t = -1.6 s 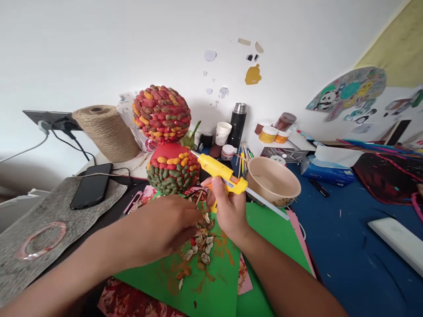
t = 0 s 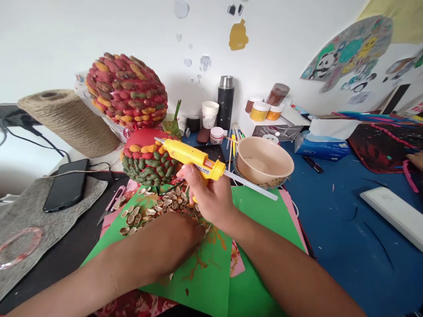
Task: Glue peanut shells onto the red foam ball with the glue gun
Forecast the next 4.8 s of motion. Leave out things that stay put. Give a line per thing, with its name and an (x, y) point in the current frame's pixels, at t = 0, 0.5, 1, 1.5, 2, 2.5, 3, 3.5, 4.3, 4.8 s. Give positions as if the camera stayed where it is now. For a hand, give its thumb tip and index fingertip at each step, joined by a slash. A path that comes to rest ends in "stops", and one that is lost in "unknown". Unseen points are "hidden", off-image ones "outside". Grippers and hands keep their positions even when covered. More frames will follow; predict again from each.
yellow hot glue gun: (192, 157) (202, 154) (195, 156) (192, 160) (190, 163) (191, 163) (186, 166) (194, 159) (190, 167) (193, 159)
left hand: (194, 244)/(196, 249) (154, 198)/(148, 196) (111, 133)/(111, 143) (120, 135)/(129, 145) (117, 134)/(127, 143) (118, 131)/(127, 143) (113, 128)/(125, 143) (108, 128)/(122, 143) (111, 134)/(125, 146) (106, 132)/(119, 145)
right hand: (181, 164)/(175, 176) (191, 158)/(183, 174) (188, 161)/(180, 175) (185, 166)/(176, 174) (182, 171)/(173, 176) (181, 173)/(173, 178) (176, 175)/(171, 182) (188, 162)/(181, 169) (181, 176)/(173, 182) (185, 166)/(179, 170)

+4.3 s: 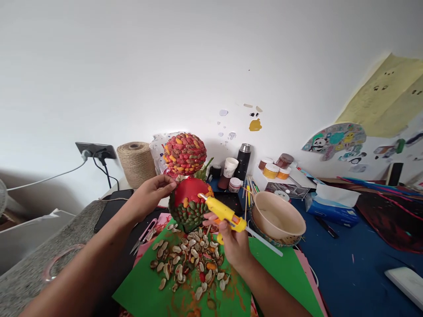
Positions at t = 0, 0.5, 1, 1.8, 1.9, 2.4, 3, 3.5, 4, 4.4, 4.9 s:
olive green peanut shell: hidden hidden hidden hidden hidden (186, 188) (195, 192) (198, 197) (199, 196) (195, 191) (196, 191)
left hand: (180, 182)/(175, 187) (176, 180)/(171, 186) (179, 181)/(175, 187) (179, 178)/(172, 183) (181, 179)/(176, 181) (187, 183)/(191, 180) (198, 190)/(191, 186) (206, 197)/(198, 193) (205, 197)/(196, 192) (200, 193)/(192, 189) (202, 192)/(192, 186)
right hand: (221, 218)/(207, 221) (219, 210)/(208, 212) (219, 210)/(208, 212) (221, 215)/(209, 224) (221, 217)/(210, 226) (224, 218)/(209, 224) (222, 220)/(206, 226) (215, 217)/(207, 232) (212, 216)/(206, 229) (212, 217)/(206, 228) (217, 216)/(210, 225)

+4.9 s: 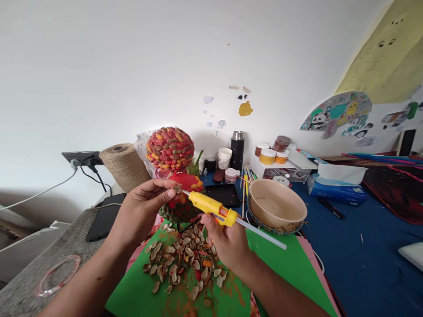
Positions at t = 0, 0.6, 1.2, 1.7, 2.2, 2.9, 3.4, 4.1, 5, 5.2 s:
olive green peanut shell: (177, 188) (177, 188) (179, 190) (179, 190) (180, 190) (181, 193) (183, 194) (183, 195) (184, 194) (176, 189)
left hand: (181, 189)/(174, 183) (181, 190)/(175, 184) (182, 190)/(175, 185) (182, 190)/(176, 185) (183, 190)/(177, 185) (184, 192)/(178, 187) (185, 193)/(180, 190) (186, 194)/(182, 191) (184, 193)/(182, 185) (179, 188)/(176, 179)

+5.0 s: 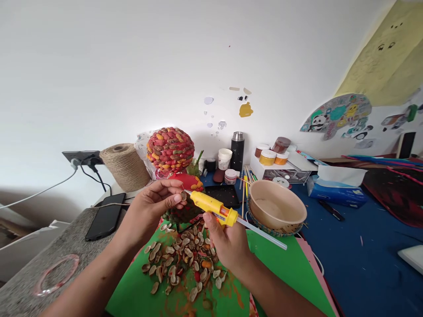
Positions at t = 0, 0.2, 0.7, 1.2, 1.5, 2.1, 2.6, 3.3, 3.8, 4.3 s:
olive green peanut shell: (183, 195) (176, 189) stops
right hand: (203, 211)/(201, 223) (204, 212)/(202, 226) (203, 215)/(201, 228) (200, 217)/(200, 230) (199, 217)/(201, 232) (201, 214)/(203, 232) (200, 214)/(207, 235) (200, 215)/(209, 235) (200, 215)/(206, 232) (201, 214)/(205, 231)

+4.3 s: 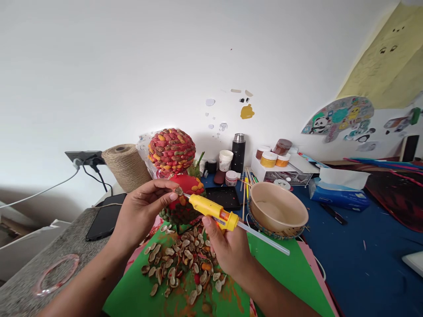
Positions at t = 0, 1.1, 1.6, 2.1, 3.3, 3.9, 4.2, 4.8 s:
olive green peanut shell: (178, 191) (180, 193) (140, 168) (139, 168) hidden hidden hidden hidden
left hand: (180, 192)/(176, 187) (184, 192)/(178, 188) (138, 165)/(132, 164) (138, 167)/(135, 164) (170, 202)/(179, 209) (169, 203)/(178, 208) (173, 200)/(179, 204) (176, 200)/(182, 193)
right hand: (202, 215)/(205, 233) (202, 215)/(203, 232) (207, 210)/(207, 228) (209, 213)/(207, 228) (200, 218)/(198, 228) (197, 220)/(197, 230) (196, 220)/(195, 234) (195, 220)/(193, 229)

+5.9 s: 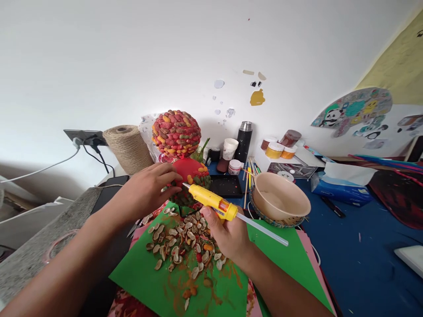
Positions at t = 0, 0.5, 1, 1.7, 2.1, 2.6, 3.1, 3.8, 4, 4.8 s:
yellow hot glue gun: (211, 200) (212, 199) (218, 194) (220, 193) (220, 193) (225, 186) (237, 192) (219, 187) (222, 187) (230, 181)
green and tan peanut shell: hidden hidden hidden hidden hidden hidden (198, 192) (180, 172) (186, 177) (215, 213)
left hand: (181, 185)/(184, 182) (178, 180)/(181, 180) (183, 204)/(181, 214) unknown
right hand: (201, 205)/(201, 220) (202, 205)/(199, 214) (208, 201)/(207, 215) (210, 199)/(204, 208) (210, 199)/(207, 211) (219, 188)/(211, 198) (233, 193)/(219, 205) (214, 191)/(204, 202) (220, 191)/(207, 203) (237, 180)/(205, 188)

